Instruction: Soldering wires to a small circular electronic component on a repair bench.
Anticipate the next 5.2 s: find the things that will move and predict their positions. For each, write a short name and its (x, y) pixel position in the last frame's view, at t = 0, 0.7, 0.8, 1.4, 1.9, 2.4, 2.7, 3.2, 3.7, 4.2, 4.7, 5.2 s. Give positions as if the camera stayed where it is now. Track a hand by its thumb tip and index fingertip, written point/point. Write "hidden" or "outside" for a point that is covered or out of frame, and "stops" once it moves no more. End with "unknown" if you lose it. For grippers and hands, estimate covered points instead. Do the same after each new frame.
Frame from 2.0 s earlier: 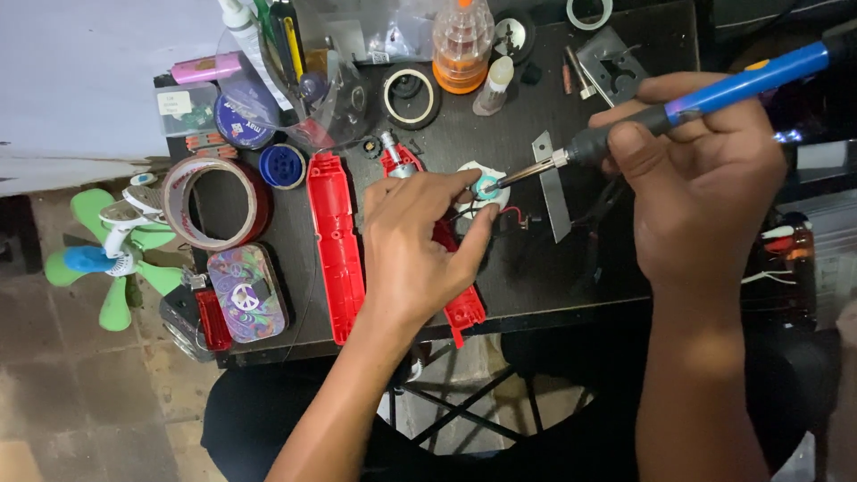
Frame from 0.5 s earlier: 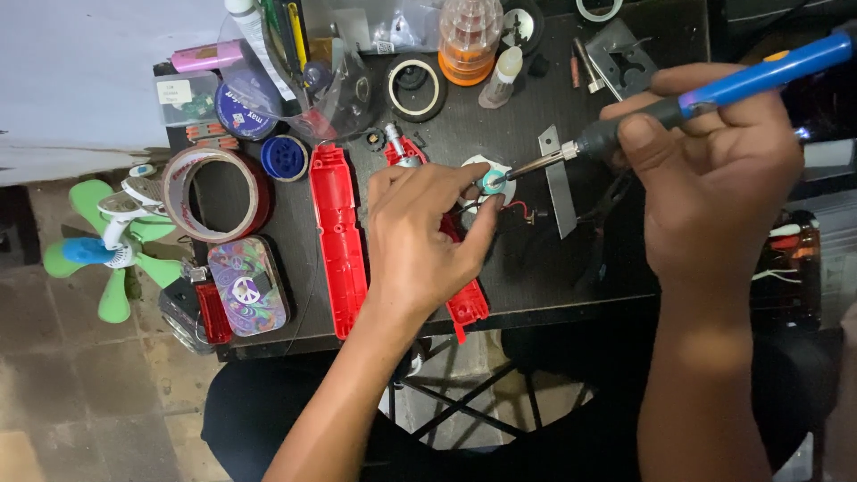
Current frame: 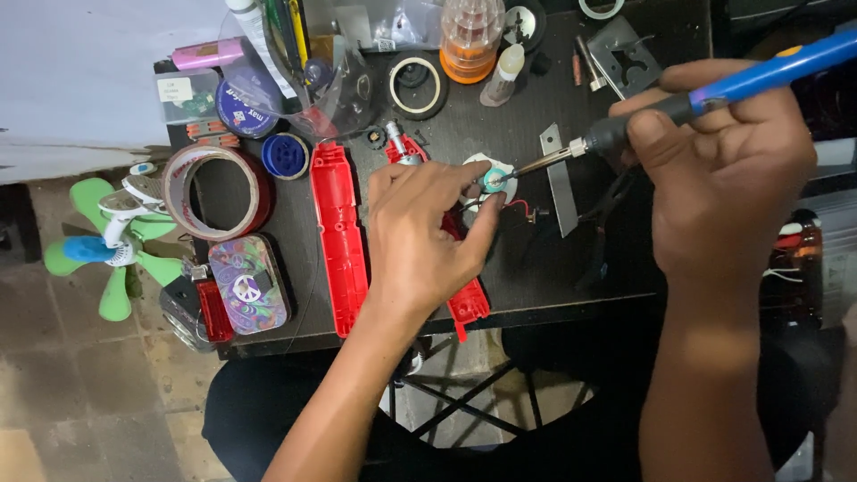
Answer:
left hand: (494, 193)/(491, 175) (492, 194)/(492, 175) (493, 193)/(491, 174) (494, 193)/(491, 175) (494, 195)/(490, 174) (499, 204)/(483, 182) (482, 199)/(484, 200) (475, 194)/(481, 188) stops

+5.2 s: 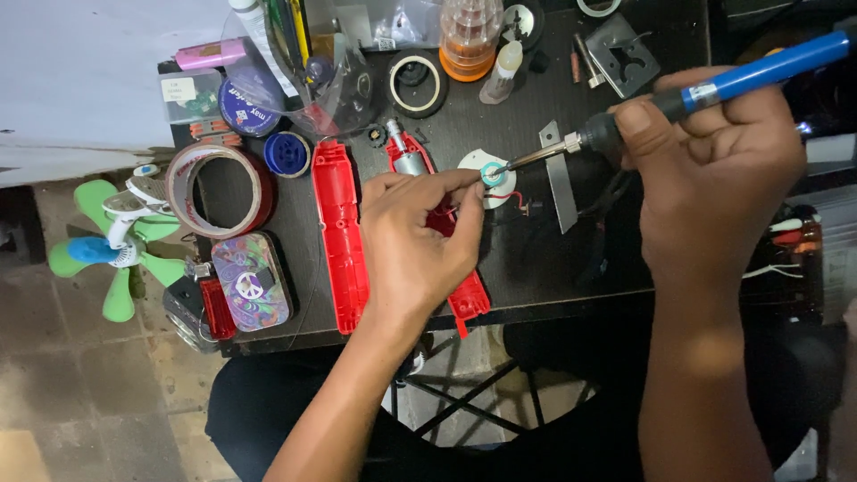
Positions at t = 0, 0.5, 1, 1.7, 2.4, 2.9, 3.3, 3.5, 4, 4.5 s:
blue soldering iron: (683, 100) (730, 130) (701, 178) (676, 227) (665, 221) stops
right hand: (626, 99)/(662, 89) (707, 113)/(703, 114) (661, 158)/(659, 168) (627, 199)/(634, 208) (625, 193)/(627, 206) (630, 188)/(628, 210) (633, 190)/(630, 212) (634, 189)/(630, 210) (633, 190)/(630, 207) (630, 191)/(631, 214)

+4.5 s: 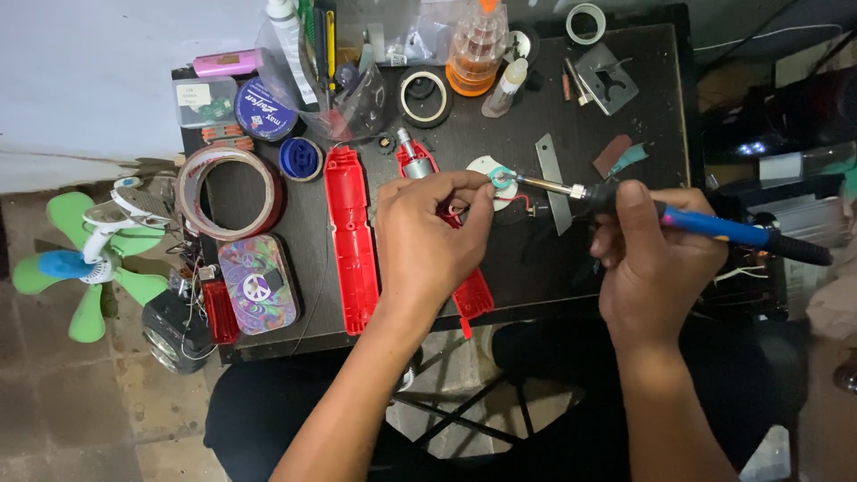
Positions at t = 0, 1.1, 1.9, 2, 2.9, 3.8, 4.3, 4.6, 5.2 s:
blue soldering iron: (663, 214) (675, 212) (690, 266) (682, 319) (551, 357) (551, 338) stops
small teal sandpaper scrap: (629, 157) (629, 157) (629, 157) (629, 157) hidden (682, 234) (647, 240) (693, 205) (708, 219)
left hand: (488, 189)/(488, 189) (488, 190)/(489, 190) (644, 317)/(643, 265) (685, 351)/(700, 297) (600, 368)/(568, 345) (561, 336)/(583, 347) (573, 339)/(580, 354) (565, 334)/(568, 338) (569, 337)/(567, 338)
right hand: (628, 188)/(629, 209) (638, 193)/(638, 198) (692, 239)/(645, 240) (656, 292)/(611, 289) (624, 168)/(629, 145) (739, 243)/(736, 216) (670, 241)/(676, 233) (735, 207)/(729, 211) (758, 213)/(741, 219)

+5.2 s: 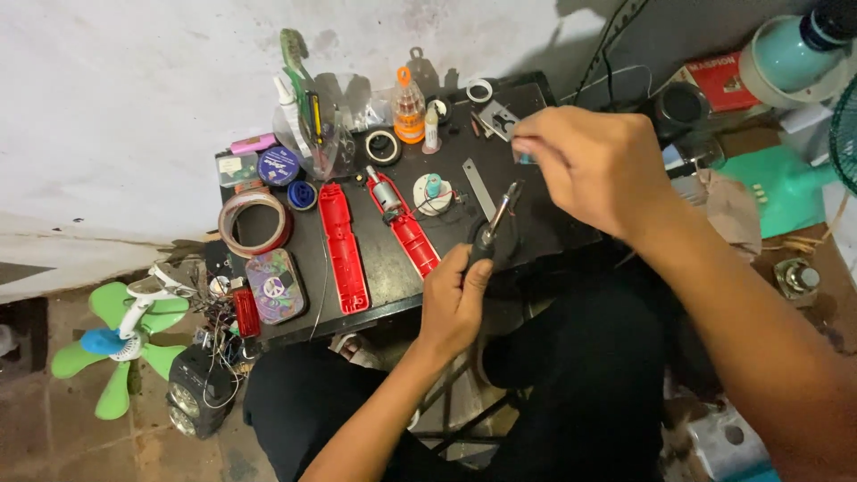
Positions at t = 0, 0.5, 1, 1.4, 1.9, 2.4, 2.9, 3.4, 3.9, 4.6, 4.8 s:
blue soldering iron: (477, 265) (477, 260) (476, 260) (470, 262) (484, 277) (481, 280) (480, 280) (476, 275) (482, 241) (572, 197) (606, 148)
small teal sandpaper scrap: (525, 158) (521, 182) (518, 201) (526, 170) (556, 166) (532, 214) (539, 205) (553, 150) (509, 152) stops
left hand: (484, 260)/(489, 269) (484, 256)/(486, 267) (484, 258)/(487, 266) (480, 258)/(475, 278) (508, 272)/(494, 255) (500, 264)/(488, 269) (496, 262)/(483, 267) (498, 262)/(485, 254) (490, 230)/(489, 217) (561, 194)/(551, 173) (508, 220)/(507, 192)
right hand: (520, 136)/(516, 142) (513, 165)/(525, 172) (502, 187)/(501, 188) (533, 142)/(514, 158) (544, 135)/(538, 140) (523, 191)/(513, 192) (530, 176)/(518, 184) (549, 124)/(540, 127) (521, 150)/(520, 133) (574, 200)/(555, 175) (608, 148)/(595, 130)

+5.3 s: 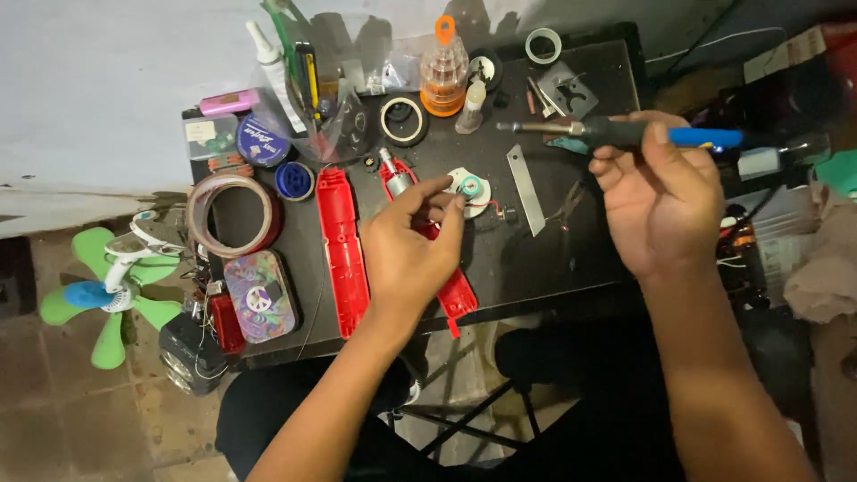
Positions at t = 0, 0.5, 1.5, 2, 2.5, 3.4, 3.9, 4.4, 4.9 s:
blue soldering iron: (659, 135) (624, 150) (611, 161) (605, 161) (604, 162) (608, 163) (609, 162) (607, 167) (609, 170)
right hand: (652, 126)/(633, 126) (615, 142)/(611, 145) (604, 159)/(600, 152) (596, 157)/(589, 157) (594, 159)/(590, 159) (598, 162)/(596, 163) (600, 153)/(595, 164) (594, 164)/(592, 165) (596, 165)/(595, 166)

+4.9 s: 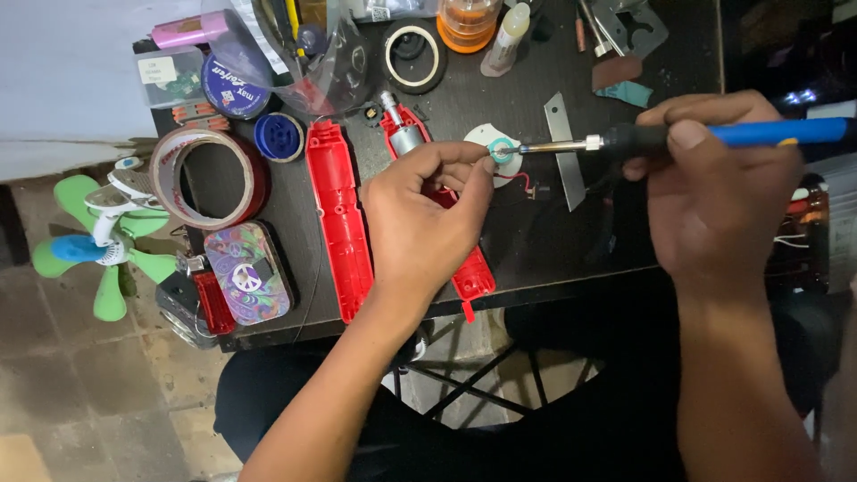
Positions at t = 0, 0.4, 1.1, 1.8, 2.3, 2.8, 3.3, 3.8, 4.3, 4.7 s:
blue soldering iron: (692, 138) (690, 137) (699, 136) (710, 159) (718, 164) (703, 165) (695, 162) (710, 158) (716, 158) (706, 162)
left hand: (483, 163)/(490, 159) (483, 162)/(487, 158) (482, 162)/(489, 158) (488, 172)/(484, 135) (512, 163)/(501, 138) stops
right hand: (674, 131)/(672, 132) (676, 130)/(671, 128) (678, 126)/(674, 127) (675, 153)/(682, 139) (668, 159)/(675, 152) (659, 148)/(665, 154) (646, 146)/(655, 148) (668, 145)/(675, 147) (673, 137)/(682, 148) (660, 147)/(671, 148)

